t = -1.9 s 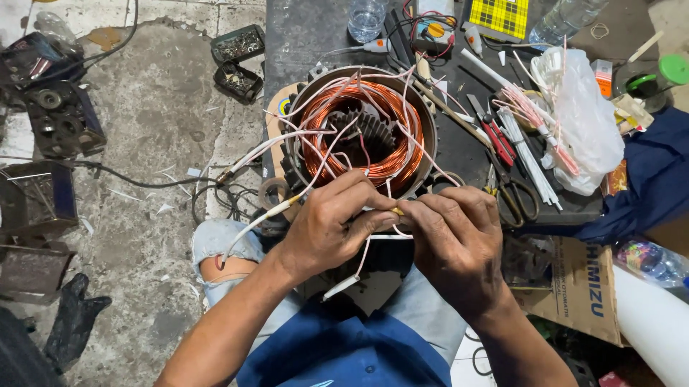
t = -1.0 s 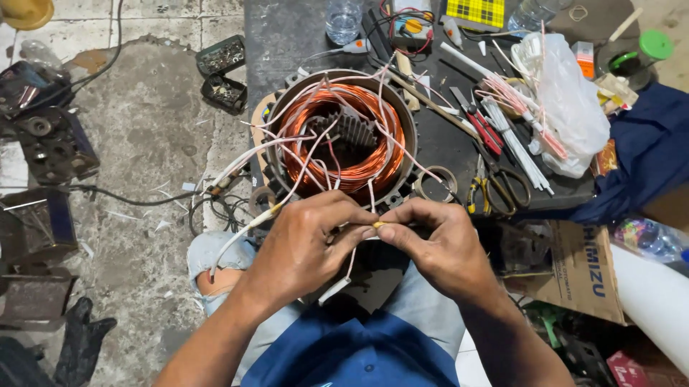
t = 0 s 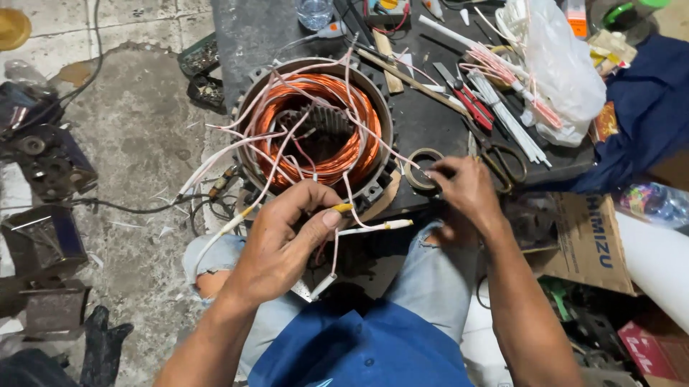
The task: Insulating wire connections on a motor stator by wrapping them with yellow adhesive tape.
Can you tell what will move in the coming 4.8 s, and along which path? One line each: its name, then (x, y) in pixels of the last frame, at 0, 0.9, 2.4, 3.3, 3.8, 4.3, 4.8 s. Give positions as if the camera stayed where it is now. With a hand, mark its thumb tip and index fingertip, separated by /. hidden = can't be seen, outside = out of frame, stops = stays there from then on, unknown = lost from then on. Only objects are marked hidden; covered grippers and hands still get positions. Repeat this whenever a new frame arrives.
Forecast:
cream masking tape roll: (424, 170) (455, 114) (316, 168) (325, 165) (318, 168) (306, 164) (310, 161)
sleeved wire joint with taped tip: (341, 207) (347, 196) (362, 223) stops
strip of cream masking tape: hidden hidden hidden hidden hidden (383, 174) (392, 187)
left hand: (337, 211)/(342, 215) (341, 198)/(351, 195) (355, 222)/(342, 217) (352, 224)/(343, 221) (343, 213)/(336, 222) (343, 210)/(327, 224) (335, 209)/(330, 225)
right hand: (428, 175)/(431, 167) (459, 157)/(468, 148) (368, 161)/(372, 161) (378, 172)/(400, 168) (390, 179)/(384, 171) (361, 184)/(389, 163) (364, 194)/(376, 162)

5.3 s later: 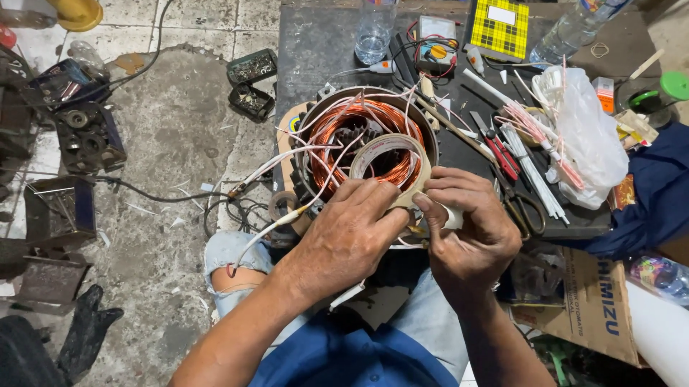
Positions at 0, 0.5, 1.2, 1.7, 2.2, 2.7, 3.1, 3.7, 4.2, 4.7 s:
cream masking tape roll: (390, 170) (382, 173) (385, 178) (491, 137) (460, 180) (447, 185) stops
strip of cream masking tape: (450, 216) (449, 210) (467, 169) (553, 157) (531, 181) (514, 200) (484, 236) (465, 238) (432, 227) (429, 218)
left hand: (394, 211)/(386, 226) (402, 214)/(395, 228) (410, 219)/(410, 218) (404, 216)/(401, 209) (407, 217)/(411, 214) (410, 220)/(408, 217) (408, 222)/(406, 218) (409, 222)/(402, 227) (408, 220)/(395, 232) (405, 223)/(396, 229)
right hand: (417, 195)/(429, 199) (424, 185)/(427, 192) (434, 169)/(454, 161) (495, 142)/(540, 145) (458, 193)/(463, 184) (514, 211)/(506, 184) (475, 238)/(474, 234) (465, 242)/(463, 192) (443, 234)/(420, 188) (422, 222)/(442, 169)

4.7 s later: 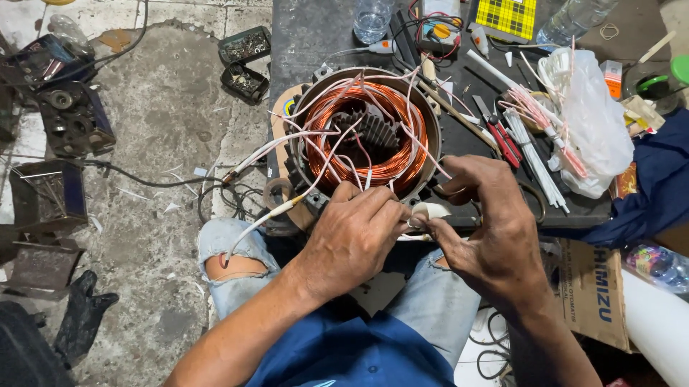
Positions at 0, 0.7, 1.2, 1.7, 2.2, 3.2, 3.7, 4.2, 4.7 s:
strip of cream masking tape: (432, 210) (431, 205) (432, 206) (422, 200) (417, 198) (412, 222) (421, 229) stops
left hand: (406, 215)/(396, 221) (408, 219)/(404, 216) (416, 226)/(418, 195) (407, 219)/(415, 214) (404, 223)/(408, 210) (405, 217)/(398, 218) (410, 223)/(406, 218) (408, 222)/(411, 220) (409, 220)/(405, 223)
right hand: (424, 214)/(447, 158) (428, 215)/(423, 225) (429, 212)/(420, 223) (434, 214)/(418, 224) (433, 214)/(416, 221) (405, 226)/(404, 220) (451, 220)/(448, 203) (414, 230)/(419, 235) (430, 233)/(427, 226)

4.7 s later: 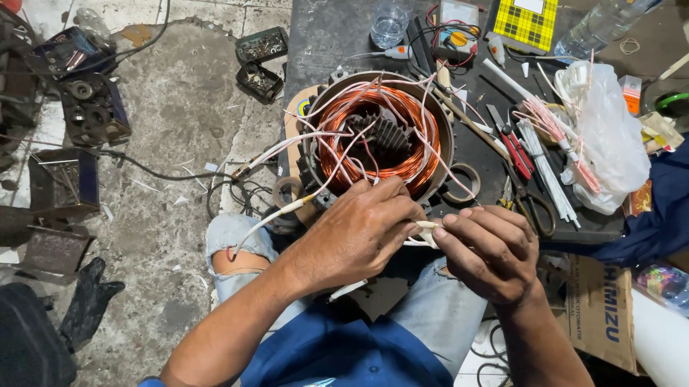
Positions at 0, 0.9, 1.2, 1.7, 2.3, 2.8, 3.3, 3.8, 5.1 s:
strip of cream masking tape: (427, 234) (425, 238) (420, 242) (426, 239) (428, 220) (421, 228) (420, 219) (426, 230) hidden
right hand: (438, 238)/(436, 232) (452, 271)/(450, 254) (437, 228)/(423, 233) (442, 234)/(430, 232) (421, 228)/(425, 237) (422, 207)/(420, 226) (425, 226)/(416, 222) (418, 233)/(422, 245) (428, 235)/(429, 220)

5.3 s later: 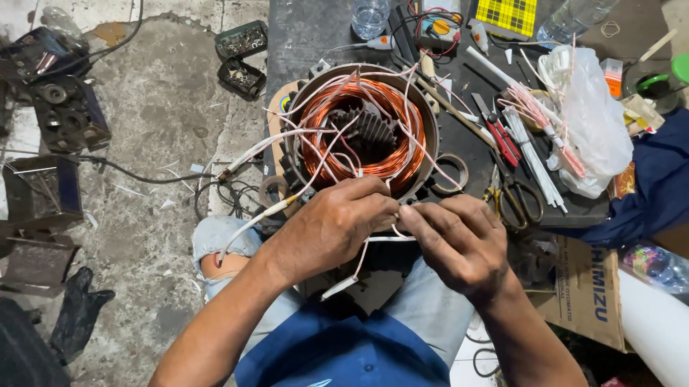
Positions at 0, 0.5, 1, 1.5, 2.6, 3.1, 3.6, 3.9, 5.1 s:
left hand: (394, 217)/(396, 215) (392, 219)/(394, 218) (389, 208)/(396, 201) (390, 209)/(399, 200) (453, 318)/(494, 364) outside (451, 360)/(436, 366) (270, 305)/(276, 304) (247, 169)/(240, 148)
right hand: (410, 219)/(400, 216) (405, 211)/(399, 224) (400, 206)/(397, 209) (405, 218)/(400, 204) unknown

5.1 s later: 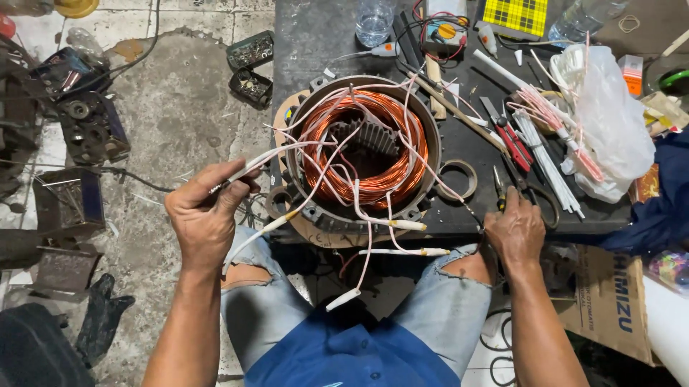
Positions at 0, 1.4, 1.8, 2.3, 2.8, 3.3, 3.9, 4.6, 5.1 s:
yellow adhesive tape roll: (281, 202) (281, 202) (281, 202) (281, 202) (271, 209) (321, 300) (357, 294) (357, 327) (367, 289)
left hand: (250, 182)/(244, 161) (430, 332)/(431, 321) (421, 353)/(413, 342) (280, 259)/(292, 267) (283, 222)/(279, 216) (322, 333)/(322, 316) (352, 330)/(356, 306) (322, 324)/(351, 308) (354, 307)/(351, 292)
right hand: (498, 218)/(514, 192) (468, 200)/(473, 202) (518, 190)/(516, 189) (519, 194)/(517, 196) (563, 238)/(571, 245) (358, 336)/(356, 297) (371, 324)/(382, 291) (388, 346)/(370, 300) (362, 315)/(379, 286)

